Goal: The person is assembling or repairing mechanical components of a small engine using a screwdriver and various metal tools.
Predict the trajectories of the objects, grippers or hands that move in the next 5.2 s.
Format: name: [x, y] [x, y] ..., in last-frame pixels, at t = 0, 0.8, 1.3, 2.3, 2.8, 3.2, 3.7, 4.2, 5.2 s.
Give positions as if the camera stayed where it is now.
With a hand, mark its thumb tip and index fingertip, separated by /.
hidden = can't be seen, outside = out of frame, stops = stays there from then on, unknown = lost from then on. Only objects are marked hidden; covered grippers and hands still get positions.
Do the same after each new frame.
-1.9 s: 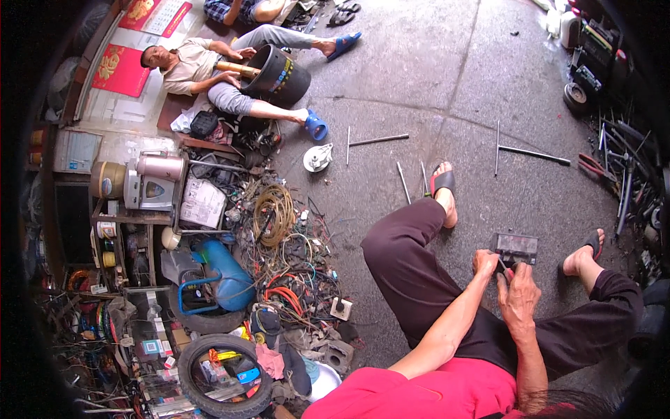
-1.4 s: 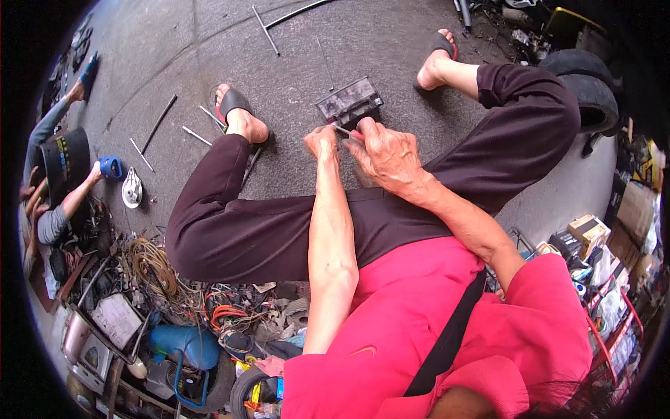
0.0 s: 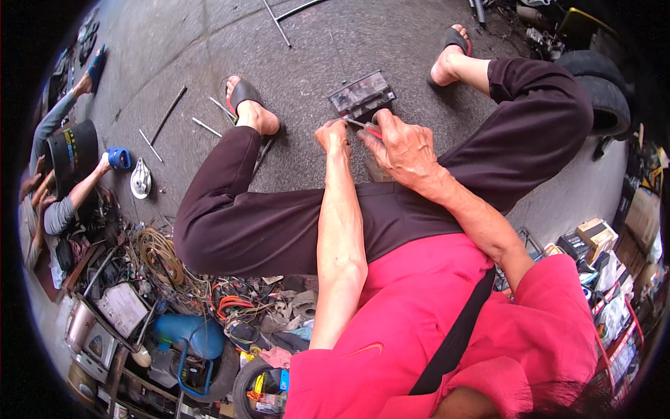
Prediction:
red-handled screwdriver: [366, 128] [365, 125] [367, 124] [428, 95] [428, 97] [430, 98] [432, 99] [427, 98] [412, 102]
right hand: [378, 141]/[382, 126] [369, 137]/[379, 124] [378, 138]/[380, 124] [435, 97]/[448, 95] [435, 99]/[450, 94] unknown

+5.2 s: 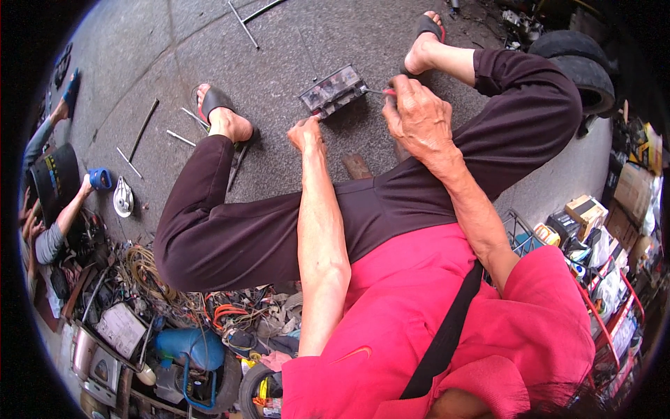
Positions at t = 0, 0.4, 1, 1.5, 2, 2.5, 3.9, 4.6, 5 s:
small metal terminal bolt: hidden hidden [301, 126] [301, 116] [300, 110] [297, 98] stops
left hand: [316, 114]/[314, 119] [322, 111]/[319, 112] [293, 118]/[299, 116] [293, 111]/[296, 105] [266, 119]/[296, 109] [254, 107]/[280, 103] [298, 75]/[288, 52] [333, 69]/[322, 48] [326, 60]/[314, 42]
right hand: [386, 100]/[396, 91] [396, 96]/[402, 86] [403, 97]/[413, 86] [401, 95]/[411, 84] [395, 95]/[410, 80] [394, 97]/[406, 77] [397, 96]/[409, 89] [395, 90]/[406, 84] [393, 85]/[407, 80]

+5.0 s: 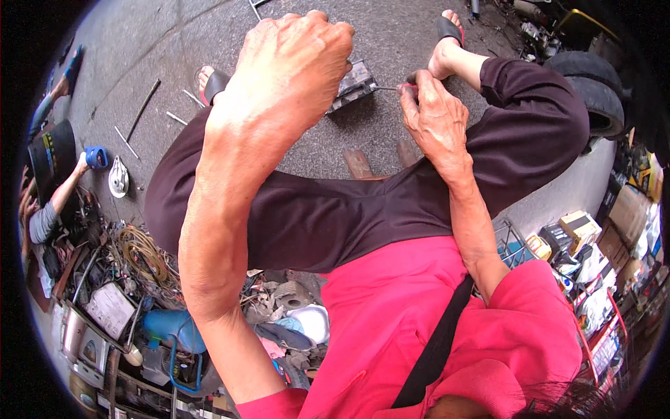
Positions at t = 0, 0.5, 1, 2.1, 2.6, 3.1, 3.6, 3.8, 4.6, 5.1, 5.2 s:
red-handled screwdriver: [400, 89] [410, 81] outside hidden hidden hidden hidden hidden [313, 20] [303, 19] [303, 21]
left hand: [340, 61]/[330, 40] [362, 55]/[355, 32] outside outside outside outside outside [302, 1]/outside [283, 34]/[278, 27] stops
right hand: [405, 90]/[420, 86] [429, 81]/[438, 84] [410, 62]/[416, 64] [375, 87]/[384, 87] [378, 86]/[387, 87] [376, 87]/[385, 86] [377, 88]/[385, 87] [375, 87]/[385, 85] [374, 91]/[383, 90] [372, 88]/[377, 89] [372, 88]/[376, 90]

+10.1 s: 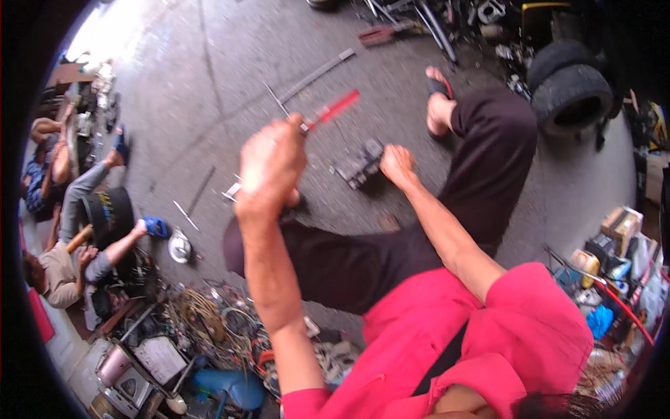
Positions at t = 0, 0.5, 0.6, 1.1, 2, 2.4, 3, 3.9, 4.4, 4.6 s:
red-handled screwdriver: [308, 126] [322, 127] [323, 125] [370, 143] [416, 154] [415, 153] [402, 161] [410, 157] stops
left hand: [300, 133]/[296, 134] [313, 135]/[304, 134] [314, 134]/[305, 132] [358, 148]/[347, 145] [338, 147]/[323, 126] [338, 146]/[322, 125] [333, 153]/[319, 129] [306, 156]/[287, 134] [311, 155]/[293, 133] [313, 158]/[297, 132]
right hand: [387, 161]/[392, 157] [389, 160]/[397, 161] [389, 159]/[398, 159] [397, 125]/[392, 131] [421, 147]/[436, 147] [421, 144]/[435, 145] [401, 163]/[413, 156] [408, 160]/[419, 149] [405, 158]/[412, 149] [412, 160]/[420, 152]

